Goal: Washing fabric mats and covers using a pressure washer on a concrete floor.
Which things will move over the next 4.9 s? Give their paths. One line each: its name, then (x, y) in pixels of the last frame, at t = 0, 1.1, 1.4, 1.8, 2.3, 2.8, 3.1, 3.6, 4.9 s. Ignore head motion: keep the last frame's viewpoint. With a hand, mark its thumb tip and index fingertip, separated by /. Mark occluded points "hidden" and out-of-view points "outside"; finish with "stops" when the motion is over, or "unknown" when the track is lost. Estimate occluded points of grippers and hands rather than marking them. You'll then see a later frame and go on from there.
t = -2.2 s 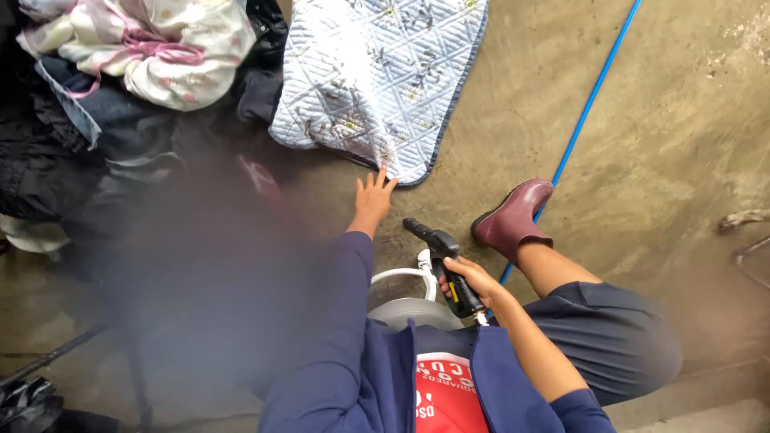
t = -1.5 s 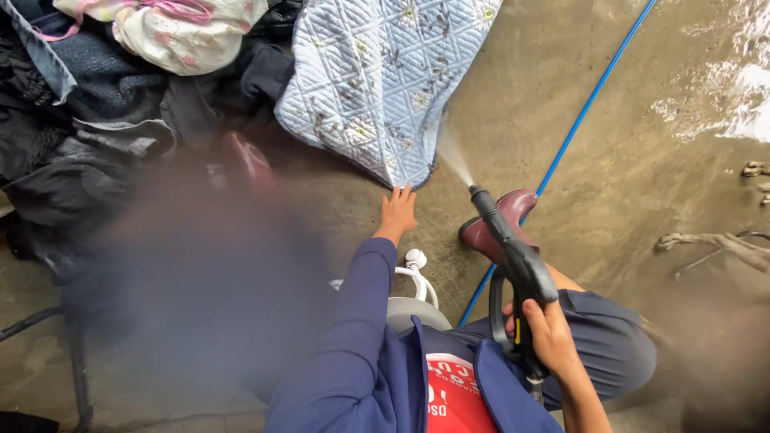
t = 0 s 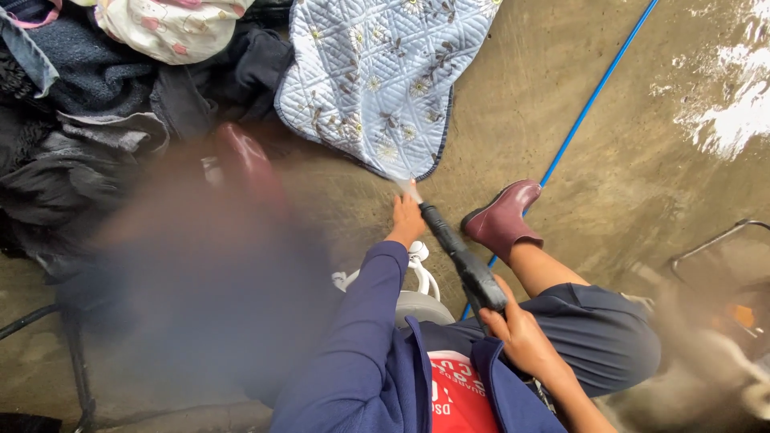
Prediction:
black pressure washer gun: (473, 272) (476, 264) (478, 265) (455, 267) (449, 268) (450, 268) (450, 262) (440, 262) (514, 269)
light blue quilted floral mat: (385, 58) (384, 61) (385, 61) (391, 66) (395, 67) (396, 66) (398, 65) (401, 64) (393, 68)
left hand: (422, 216)/(416, 206) (432, 224)/(426, 194) (418, 203)/(417, 171) (442, 218)/(425, 179) (437, 221)/(429, 185) (443, 224)/(431, 189) (448, 230)/(435, 199) (445, 231)/(434, 208) (445, 233)/(437, 212)
right hand: (486, 314)/(488, 277) (490, 305)/(494, 300) (492, 307)/(494, 318) (476, 314)/(478, 272) (467, 310)/(466, 267) (470, 310)/(465, 278) (471, 306)/(464, 317) (457, 306)/(454, 271) (525, 297)/(511, 310)

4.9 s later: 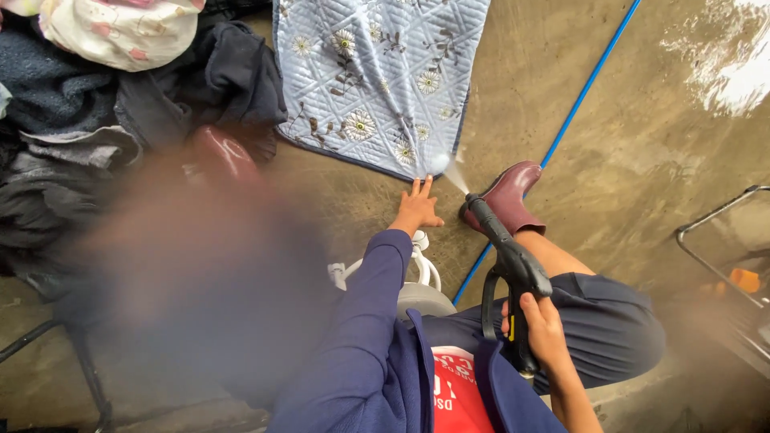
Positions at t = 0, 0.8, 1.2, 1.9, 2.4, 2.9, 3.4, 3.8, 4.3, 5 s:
black pressure washer gun: (514, 265) (512, 235) (510, 238) (530, 231) (515, 256) (537, 253) (521, 265) (523, 259) (490, 264) (472, 279)
light blue quilted floral mat: (378, 51) (405, 16) outside (473, 22) (474, 60) (439, 36) (518, 17) (489, 41) (487, 51) (464, 77)
left hand: (443, 223)/(434, 201) (444, 214)/(444, 195) (427, 203)/(421, 165) (363, 183)/(362, 140) (409, 191)/(409, 176) (467, 185)/(461, 155) (446, 219)/(452, 192) (437, 222)/(432, 188) (397, 223)/(399, 193) (373, 226)/(376, 205)
right hand: (525, 294)/(511, 307) (521, 263)/(501, 276) (515, 266)/(493, 284) (532, 266)/(507, 275) (517, 288)/(500, 294) (542, 291)/(513, 303) (522, 301)/(505, 311) (529, 299)/(498, 304) (490, 296)/(476, 304) (475, 309)/(468, 316)

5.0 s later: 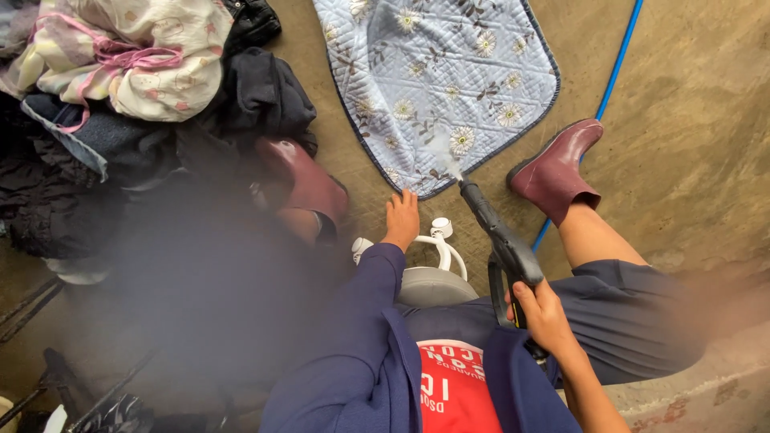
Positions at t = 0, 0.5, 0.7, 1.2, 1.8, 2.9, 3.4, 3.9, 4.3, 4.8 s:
black pressure washer gun: (511, 251) (495, 260) (475, 253) (474, 253) (490, 215) (519, 196) (532, 201) (561, 232) (586, 218) (597, 163)
light blue quilted floral mat: (427, 51) (407, 50) stops
left hand: (414, 215)/(413, 194) (416, 227)/(414, 196) (412, 226)/(413, 198) (421, 232)/(413, 198) (429, 198)/(427, 182) (434, 202)/(426, 196) (435, 203)/(425, 195) (477, 227)/(479, 195) (474, 231)/(474, 196) (473, 232)/(473, 198)
right hand: (518, 282)/(513, 290) (502, 293)/(502, 304) (484, 280)/(481, 291) (486, 283)/(480, 284) (499, 247)/(487, 261) (522, 228)/(509, 244) (535, 230)/(518, 248) (561, 259)/(540, 278) (579, 249)/(552, 264) (580, 201)/(567, 208)

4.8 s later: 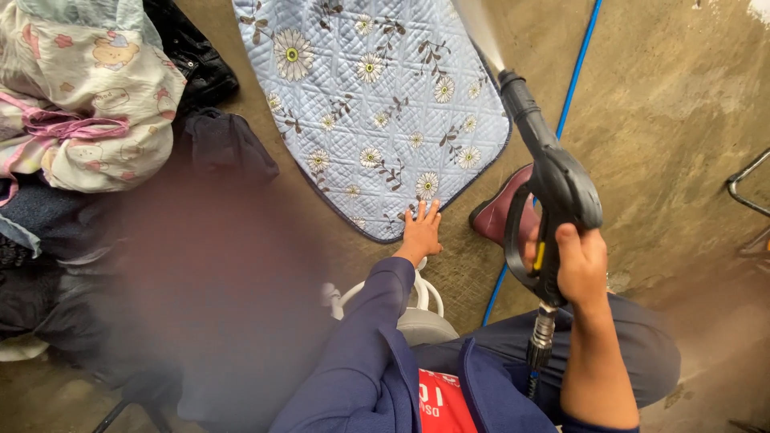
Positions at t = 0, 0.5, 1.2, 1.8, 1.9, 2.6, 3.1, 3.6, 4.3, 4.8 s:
black pressure washer gun: (561, 188) (538, 185) (533, 195) (517, 207) (509, 213) (483, 210) (475, 224) (465, 222) (436, 236) (448, 231)
left hand: (442, 248)/(438, 215) (445, 250)/(435, 230) (442, 229)/(433, 192) (441, 234)/(434, 198) (442, 233)/(436, 197) (426, 214)/(416, 174) (440, 223)/(422, 184) (405, 219)/(395, 184) (422, 220)/(402, 188) (417, 228)/(397, 200)
right hand: (550, 225)/(537, 230) (540, 213)/(524, 220) (530, 228)/(509, 239) (524, 242)/(503, 256) (518, 245)/(505, 262) (494, 240)/(487, 256) (487, 254)/(483, 269) (481, 253)/(475, 267) (457, 267)/(453, 265) (463, 262)/(464, 269)

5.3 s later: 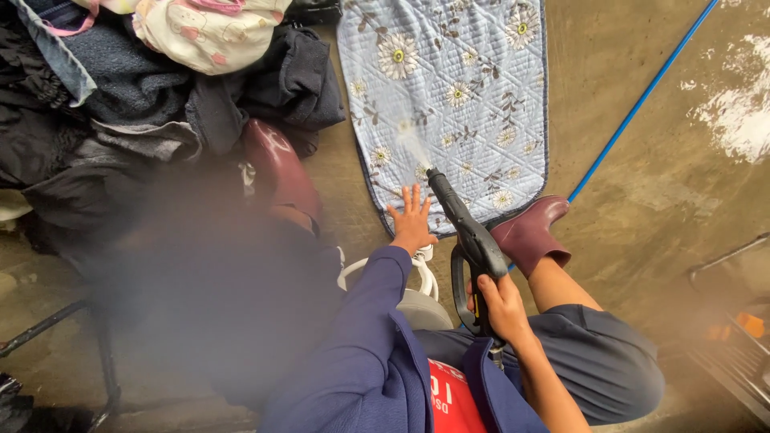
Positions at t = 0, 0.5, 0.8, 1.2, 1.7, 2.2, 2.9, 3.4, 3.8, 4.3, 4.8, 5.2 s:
black pressure washer gun: (479, 247) (517, 230) (494, 210) (503, 224) (520, 209) (530, 178) (549, 201) (569, 175) (565, 172) (584, 161) (633, 120) (577, 166)
light blue quilted floral mat: (448, 96) (457, 88) (459, 91) (454, 90) (453, 89) (451, 89) (450, 92) (442, 88) (444, 83) (444, 77) (443, 93) (447, 100)
left hand: (437, 241)/(428, 199) (454, 242)/(448, 209) (448, 211)/(452, 185) (455, 223)/(449, 187) (456, 227)/(447, 188) (457, 228)/(446, 189) (458, 201)/(462, 185) (458, 234)/(460, 195) (458, 245)/(452, 218) (476, 214)/(477, 178) (464, 243)/(466, 206) (464, 249)/(466, 214)
right hand: (482, 277)/(470, 285) (513, 265)/(493, 272) (495, 237)/(483, 251) (502, 254)/(488, 268) (515, 244)/(493, 248) (522, 208)/(501, 220) (544, 238)/(546, 229) (563, 216)/(559, 212) (546, 205)/(546, 204) (583, 185)/(583, 187) (624, 164)/(613, 171) (567, 194)/(568, 189)

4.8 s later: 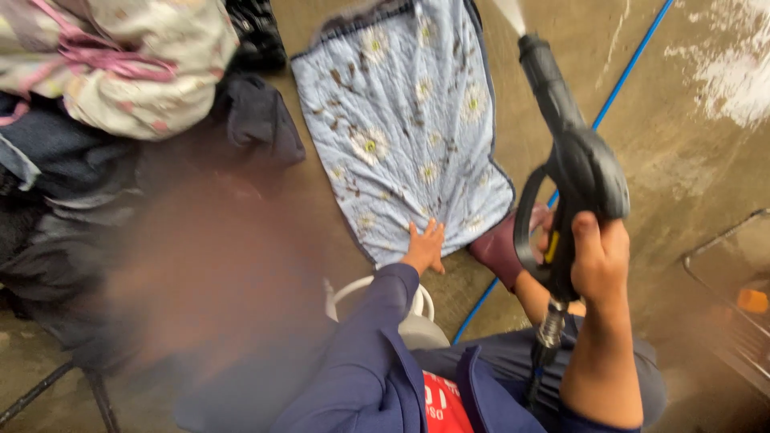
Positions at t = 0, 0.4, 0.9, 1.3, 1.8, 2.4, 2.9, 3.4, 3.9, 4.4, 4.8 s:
black pressure washer gun: (585, 166) (541, 202) (524, 204) (509, 223) (492, 238) (479, 256) (494, 254) (465, 266) (432, 268) (442, 279) (461, 277)
left hand: (445, 272)/(443, 234) (446, 277)/(445, 241) (443, 274)/(442, 239) (441, 272)/(444, 238) (436, 265)/(444, 237) (433, 260)/(444, 237) (435, 241)/(445, 231) (417, 247)/(417, 208) (417, 244)/(413, 217) (423, 252)/(416, 215) (392, 213)/(393, 198)
right hand: (581, 210)/(573, 214) (534, 231)/(535, 224) (516, 240)/(517, 227) (510, 254)/(508, 260) (493, 268)/(482, 281) (482, 287)/(474, 298) (492, 290)/(484, 291) (467, 305)/(465, 304) (444, 299)/(439, 284) (453, 312)/(451, 307) (467, 311)/(466, 310)

